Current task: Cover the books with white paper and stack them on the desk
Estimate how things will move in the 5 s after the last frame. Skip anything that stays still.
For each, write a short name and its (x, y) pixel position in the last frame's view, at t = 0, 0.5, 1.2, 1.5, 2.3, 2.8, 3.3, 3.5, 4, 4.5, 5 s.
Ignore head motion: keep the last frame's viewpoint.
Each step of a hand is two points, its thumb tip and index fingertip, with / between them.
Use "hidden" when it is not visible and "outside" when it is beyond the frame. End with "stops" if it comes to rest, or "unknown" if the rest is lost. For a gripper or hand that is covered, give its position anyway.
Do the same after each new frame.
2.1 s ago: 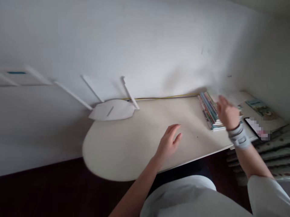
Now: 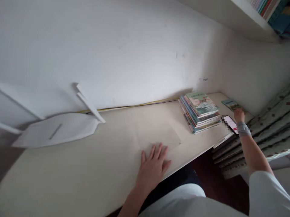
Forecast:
light blue picture book with a crab cover: (233, 106) (231, 105) (218, 82) (121, 148) (113, 157) (117, 151) (126, 152) (122, 155) stops
clear plastic book cover: (155, 137) (154, 142) (154, 142) hidden hidden (149, 142) (168, 129) (166, 130) stops
left hand: (168, 161)/(167, 148) (165, 162)/(165, 150) (163, 157)/(162, 143) (98, 161)/(105, 144) (95, 162)/(99, 152) (113, 162)/(106, 145) (153, 153)/(162, 141) (151, 153)/(158, 142) (155, 153)/(158, 144) stops

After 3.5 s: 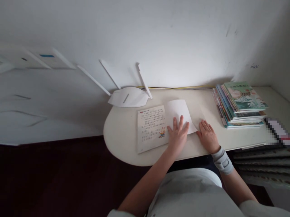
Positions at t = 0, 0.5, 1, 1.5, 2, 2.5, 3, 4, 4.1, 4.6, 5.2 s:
light blue picture book with a crab cover: (166, 125) (166, 125) (165, 126) (165, 127) (169, 127) (171, 133) (173, 129) (178, 126) (179, 127) (180, 126) (182, 126)
clear plastic book cover: (197, 115) (197, 116) (198, 116) (196, 115) (197, 115) (198, 116) (199, 116) (146, 121) stops
left hand: (183, 131)/(189, 124) (186, 132)/(189, 126) (187, 132)/(190, 126) (187, 132)/(190, 125) (192, 133)/(195, 126) (194, 139)/(199, 132) (177, 136)/(174, 122) (153, 135)/(151, 127) stops
right hand: (198, 131)/(199, 123) (202, 129)/(199, 125) (203, 127)/(202, 127) (201, 126)/(201, 120) (202, 125)/(201, 120) (199, 127)/(200, 121) (198, 129)/(196, 120) (178, 142)/(180, 123) (181, 142)/(183, 123) (161, 140)/(159, 123) (178, 123)/(178, 113)

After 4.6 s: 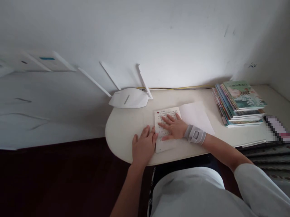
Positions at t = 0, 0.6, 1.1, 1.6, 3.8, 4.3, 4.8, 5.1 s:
light blue picture book with a crab cover: (181, 125) (183, 125) (184, 125) (182, 125) (190, 125) (202, 121) (202, 122) (204, 123)
clear plastic book cover: (148, 122) (150, 122) (148, 122) (148, 123) hidden hidden (175, 120) (177, 120)
left hand: (155, 134)/(155, 128) (155, 135)/(154, 128) (154, 135)/(154, 128) (155, 135)/(155, 128) (211, 153)/(211, 135) (188, 136)/(189, 127) (187, 140)/(185, 129) (186, 140)/(185, 129)
right hand: (163, 140)/(160, 123) (179, 123)/(178, 113) (185, 116)/(185, 109) (172, 130)/(174, 118) (221, 114)/(210, 111) (227, 114)/(227, 97) (188, 148)/(184, 127) (187, 144)/(186, 127)

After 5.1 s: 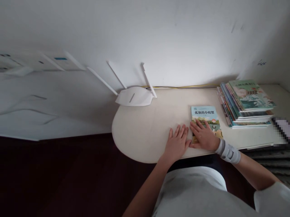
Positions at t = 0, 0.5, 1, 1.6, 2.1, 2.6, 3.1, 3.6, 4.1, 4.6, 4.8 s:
light blue picture book with a crab cover: (207, 124) (204, 125) (203, 126) (204, 124) (198, 125) (194, 127) (200, 126) (195, 126) (193, 127) (194, 125) (195, 125)
clear plastic book cover: (180, 119) (180, 120) (179, 120) (178, 121) (171, 123) (166, 121) (168, 121) (164, 121) stops
left hand: (189, 140)/(187, 128) (189, 137)/(189, 129) (198, 147)/(193, 130) (199, 147)/(194, 129) (177, 138)/(168, 126) (181, 143)/(171, 126) (177, 140)/(170, 128) (179, 142)/(174, 128) (180, 143)/(176, 130) (180, 151)/(173, 130) unknown
right hand: (189, 144)/(189, 127) (206, 129)/(210, 116) (211, 127)/(214, 114) (211, 118)/(207, 103) (176, 138)/(177, 122) (170, 138)/(169, 123) (185, 133)/(183, 122) (177, 132)/(175, 122) (183, 155)/(179, 142) (181, 150)/(178, 137) (180, 149)/(178, 136)

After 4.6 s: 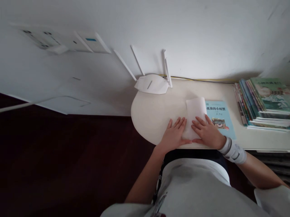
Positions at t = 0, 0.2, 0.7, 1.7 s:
clear plastic book cover: (179, 112) (179, 111) (178, 111) (190, 113)
right hand: (193, 140)/(191, 127) (192, 139)/(190, 127) (191, 137)/(190, 125) (196, 108)/(196, 98)

